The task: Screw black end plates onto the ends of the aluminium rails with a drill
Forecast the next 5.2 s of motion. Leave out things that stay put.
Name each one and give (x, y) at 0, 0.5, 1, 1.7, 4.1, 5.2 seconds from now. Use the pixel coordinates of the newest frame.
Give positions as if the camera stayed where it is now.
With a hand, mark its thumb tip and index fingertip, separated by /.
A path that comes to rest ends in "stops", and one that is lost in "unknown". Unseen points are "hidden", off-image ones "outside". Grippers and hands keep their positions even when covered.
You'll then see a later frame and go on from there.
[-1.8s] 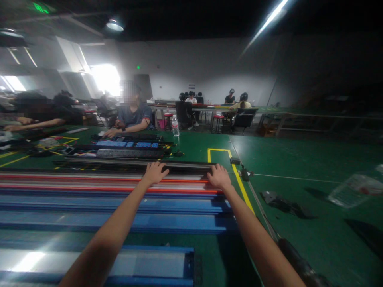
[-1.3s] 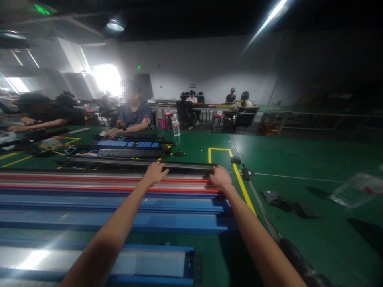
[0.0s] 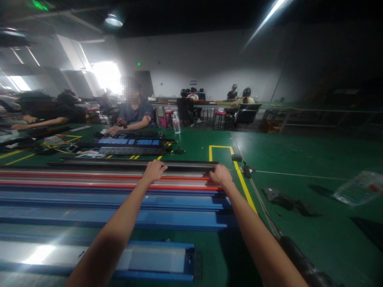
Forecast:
blue aluminium rail with black end plate: (120, 258) (120, 258) (120, 258) (120, 258) (31, 269) (45, 269)
long black aluminium rail with silver channel: (111, 169) (111, 169) (112, 169) (113, 171) (104, 174) (104, 174)
left hand: (166, 166)/(164, 168) (166, 165)/(164, 169) (167, 164)/(163, 170) (166, 164)/(164, 161) outside/(1, 270) (58, 282)/(69, 279)

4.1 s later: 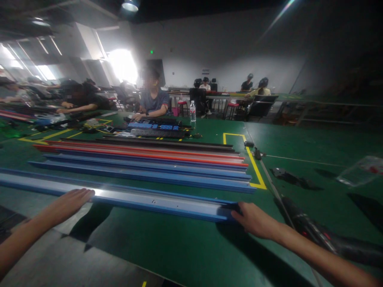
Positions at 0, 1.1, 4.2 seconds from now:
blue aluminium rail with black end plate: (114, 196) (123, 197) (148, 167)
left hand: (81, 200)/(93, 197) (129, 206)/(134, 207) (140, 161)/(136, 166)
right hand: (234, 212)/(239, 219) (240, 213)/(243, 218) (260, 168)/(261, 177)

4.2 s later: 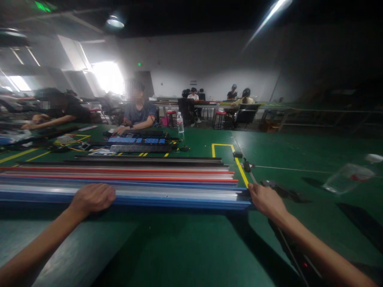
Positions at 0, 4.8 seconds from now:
blue aluminium rail with black end plate: (123, 196) (139, 156)
left hand: (112, 190)/(107, 198) (159, 153)/(158, 153)

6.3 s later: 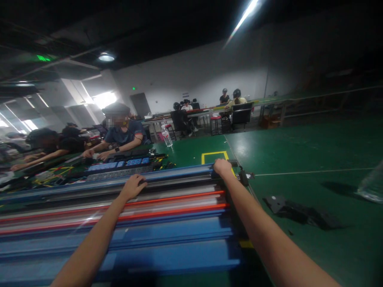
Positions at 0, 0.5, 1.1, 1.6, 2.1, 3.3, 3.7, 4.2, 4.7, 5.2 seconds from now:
blue aluminium rail with black end plate: (117, 183) (102, 185) (88, 189) stops
long black aluminium rail with silver channel: (111, 201) (111, 201) (83, 204) (87, 205) (87, 204) (95, 188) (86, 190) (73, 196) (59, 209) (43, 230)
left hand: (146, 183)/(145, 181) (147, 181)/(145, 179) (122, 193)/(124, 192) (118, 192)/(120, 196) (118, 192)/(121, 194) (107, 185)/(115, 184) (98, 188)/(107, 186) (84, 195)/(95, 191) (72, 205)/(86, 200) (59, 222)/(75, 215)
right hand: (214, 168)/(217, 165) (210, 165)/(213, 160) (197, 188)/(198, 183) (197, 188)/(197, 183) (198, 188)/(198, 183) (199, 179)/(199, 174) (199, 180)/(199, 174) (199, 183)/(199, 176) (203, 194)/(203, 186) (207, 214)/(208, 205)

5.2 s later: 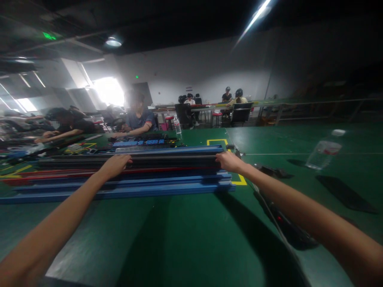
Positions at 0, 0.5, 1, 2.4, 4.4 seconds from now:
long black aluminium rail with silver channel: (123, 164) (120, 177) (118, 192) (129, 203) (162, 201)
shorter black aluminium rail: (135, 160) (135, 160) (135, 160) (135, 160) (148, 158)
left hand: (124, 165)/(130, 164) (119, 177)/(125, 176) (113, 194)/(120, 193) (115, 212)/(122, 206) (157, 160)/(156, 158)
right hand: (215, 164)/(216, 161) (218, 175)/(219, 174) (228, 191)/(223, 193) (221, 209)/(222, 208) (208, 159)/(209, 156)

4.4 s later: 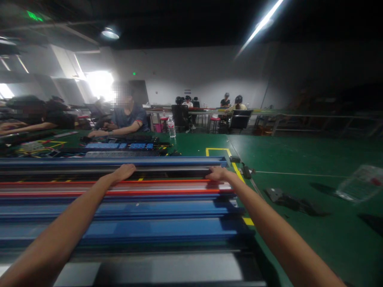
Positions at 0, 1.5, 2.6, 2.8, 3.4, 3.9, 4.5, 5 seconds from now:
red aluminium rail: (114, 188) (103, 186) (114, 177) (115, 177) (109, 179) (86, 186) stops
plain blue aluminium rail: (114, 207) (114, 207) (114, 207) (114, 207) (114, 207) (85, 211) (85, 204) (92, 196)
left hand: (139, 171)/(138, 168) (120, 178)/(122, 178) (125, 169)/(123, 162) (125, 169)/(122, 163) (124, 172)/(124, 167) (107, 202)/(112, 196) (109, 195)/(110, 194) (111, 187)/(116, 181)
right hand: (208, 176)/(208, 171) (213, 181)/(214, 176) (210, 173)/(209, 165) (210, 172)/(209, 164) (210, 170)/(211, 162) (219, 198)/(223, 197) (220, 193)/(219, 187) (219, 184)/(216, 173)

